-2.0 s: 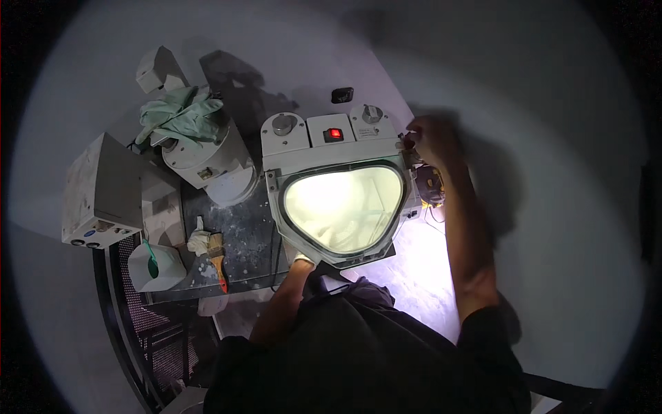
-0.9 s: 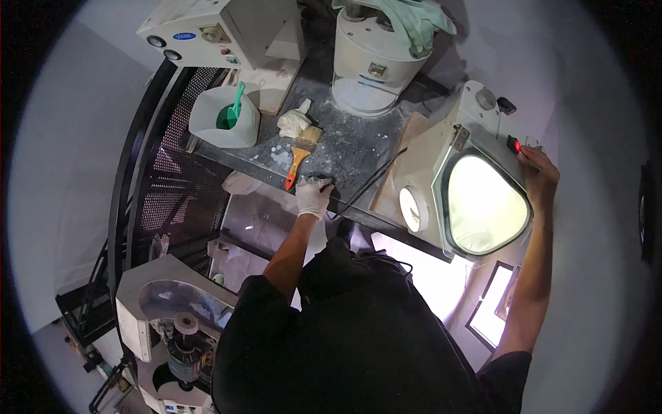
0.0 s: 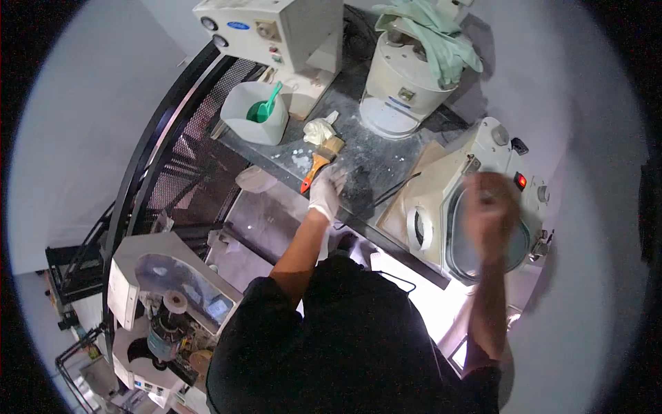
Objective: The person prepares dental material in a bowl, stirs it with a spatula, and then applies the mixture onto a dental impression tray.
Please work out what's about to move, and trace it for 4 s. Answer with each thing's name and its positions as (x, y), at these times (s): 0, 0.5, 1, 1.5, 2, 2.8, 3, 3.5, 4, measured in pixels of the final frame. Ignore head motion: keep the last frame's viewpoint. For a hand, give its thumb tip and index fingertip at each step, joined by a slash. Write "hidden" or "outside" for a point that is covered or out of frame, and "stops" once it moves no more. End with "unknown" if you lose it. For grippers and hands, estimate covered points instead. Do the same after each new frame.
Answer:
white latex gloves: (320, 128) (320, 128) (345, 141) (333, 108) (451, 45) (473, 34) (467, 41) stops
left hand: (333, 162)/(341, 161) (313, 170)/(319, 162) (302, 234)/(301, 223) (302, 217)/(302, 211) (323, 188)/(324, 187) (346, 190)/(348, 187) (339, 195)/(338, 191) (303, 230)/(302, 228) (271, 327)/(270, 325)
right hand: (468, 187)/(470, 180) (328, 194)/(333, 189) (342, 118)/(346, 115) (344, 90)/(350, 90) (468, 21)/(468, 15) (471, 30)/(489, 33) (467, 39)/(480, 40) (361, 197)/(360, 196) (357, 174)/(358, 171)

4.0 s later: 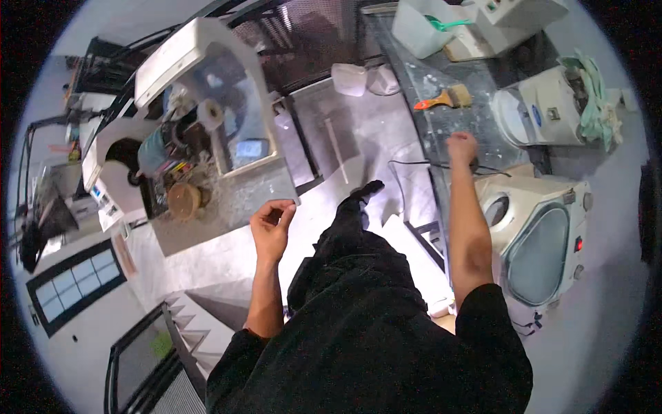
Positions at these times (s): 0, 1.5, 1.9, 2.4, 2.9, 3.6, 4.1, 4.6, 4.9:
left hand: (296, 202)/(296, 199) (139, 309)/(139, 308) (135, 321)/(135, 321) (97, 288)/(96, 287) (80, 260)/(79, 260) (59, 205)/(59, 204) (52, 190)/(52, 190) (50, 195)/(51, 196) (51, 206)/(51, 207)
right hand: (455, 135)/(457, 134) (125, 246)/(127, 245) (105, 293)/(106, 293) (85, 261)/(86, 261) (68, 242)/(69, 241) (58, 188)/(58, 187) (48, 184)/(48, 183) (48, 176)/(48, 176) (46, 193)/(46, 193)

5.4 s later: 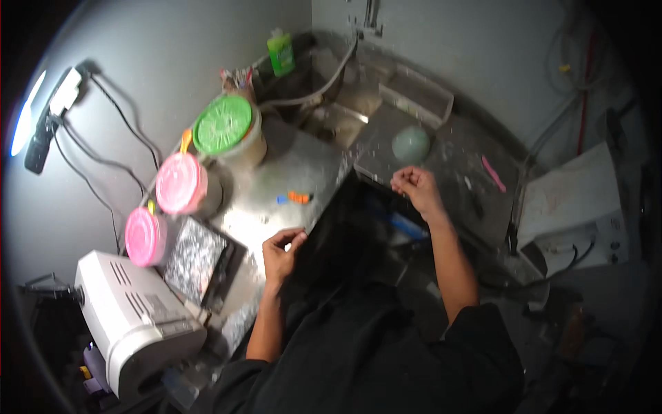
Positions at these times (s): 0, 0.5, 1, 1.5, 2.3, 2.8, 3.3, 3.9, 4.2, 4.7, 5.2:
left hand: (305, 237)/(302, 231) (299, 171)/(297, 170) (319, 103)/(325, 110) (317, 87)/(320, 87) (318, 96)/(324, 96) (332, 110)/(327, 113) (329, 109)/(323, 111) (324, 95)/(323, 99) (321, 106)/(319, 111) (310, 101)/(317, 102) (304, 99)/(310, 101)
right hand: (397, 175)/(395, 174) (379, 45)/(376, 41) (361, 52)/(361, 49) (321, 79)/(322, 81) (331, 83)/(327, 85) (314, 94)/(311, 98) (328, 96)/(325, 97) (312, 95)/(303, 92) (317, 111)/(302, 105) (318, 104)/(316, 100) (311, 96)/(309, 95)

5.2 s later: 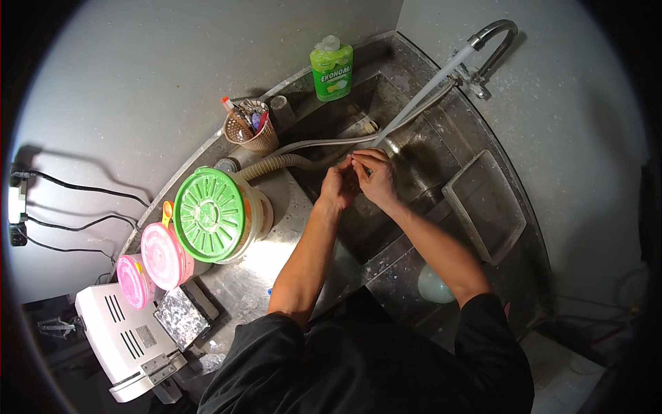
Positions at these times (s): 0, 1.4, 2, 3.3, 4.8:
left hand: (349, 151)/(357, 154) (402, 146)/(401, 149) (372, 132)/(380, 130) (370, 147)/(371, 142) (359, 196)/(360, 192)
right hand: (357, 157)/(356, 153) (357, 116)/(362, 114) (346, 111)/(341, 111) (377, 147)/(374, 147) (484, 75)/(475, 69)

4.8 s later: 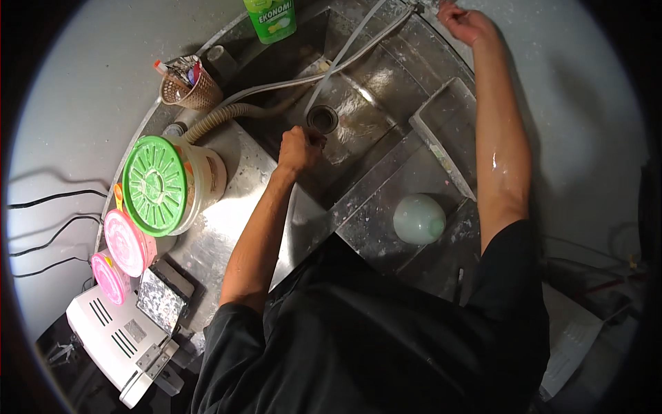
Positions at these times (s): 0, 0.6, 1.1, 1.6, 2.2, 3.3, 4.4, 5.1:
translucent green mixing bowl: (419, 219) (419, 219) (419, 219) (419, 222) (442, 207) (245, 222) (208, 322) (207, 325)
pink container lid: (109, 278) (109, 278) (109, 278) (109, 278) (109, 278) (109, 278) (107, 286) (142, 359)
chrome faucet handle: (445, 5) (455, 18) stops
left hand: (319, 138)/(320, 134) (376, 181)/(376, 173) (396, 183)/(402, 163) (306, 179)/(301, 160) (243, 234)/(239, 224) (232, 248)/(219, 222) (206, 347)/(195, 330) (195, 344)/(194, 329)
right hand: (451, 4)/outside (393, 155)/(398, 155) (410, 177)/(406, 162) (427, 215)/(432, 190) (441, 214)/(455, 181) (261, 194)/(254, 181) (94, 237)/(93, 230) (127, 281)/(124, 279)

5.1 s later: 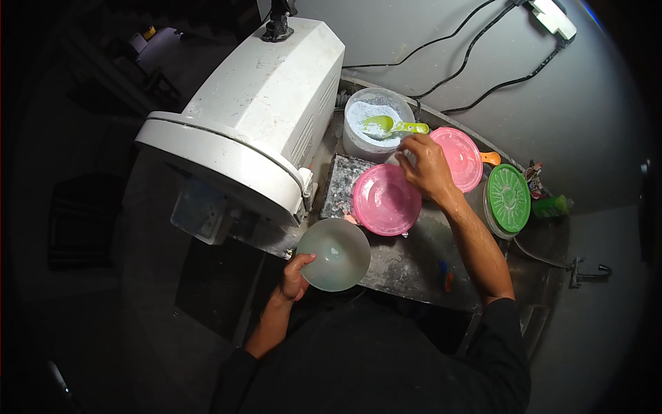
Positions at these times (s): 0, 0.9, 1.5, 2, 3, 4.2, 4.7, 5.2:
translucent green mixing bowl: (333, 255) (356, 214) (365, 179) (353, 202) (330, 242) (298, 261) (298, 258) (340, 259)
pink container lid: (386, 200) (386, 200) (386, 200) (386, 200) (386, 200) (380, 115) (377, 110) (386, 110)
lime green scoop: (387, 126) (380, 116) (400, 141) (369, 181) (371, 121) (388, 115) stops
left hand: (308, 250)/(323, 241) (330, 209)/(348, 199) (334, 173)/(359, 165) unknown
right hand: (403, 152)/(403, 146) (397, 116)/(396, 112) (426, 134)/(428, 129) (391, 183)/(396, 181) (392, 114)/(390, 108) (408, 135)/(411, 130) (390, 142)/(387, 133) (547, 212)/(552, 209)

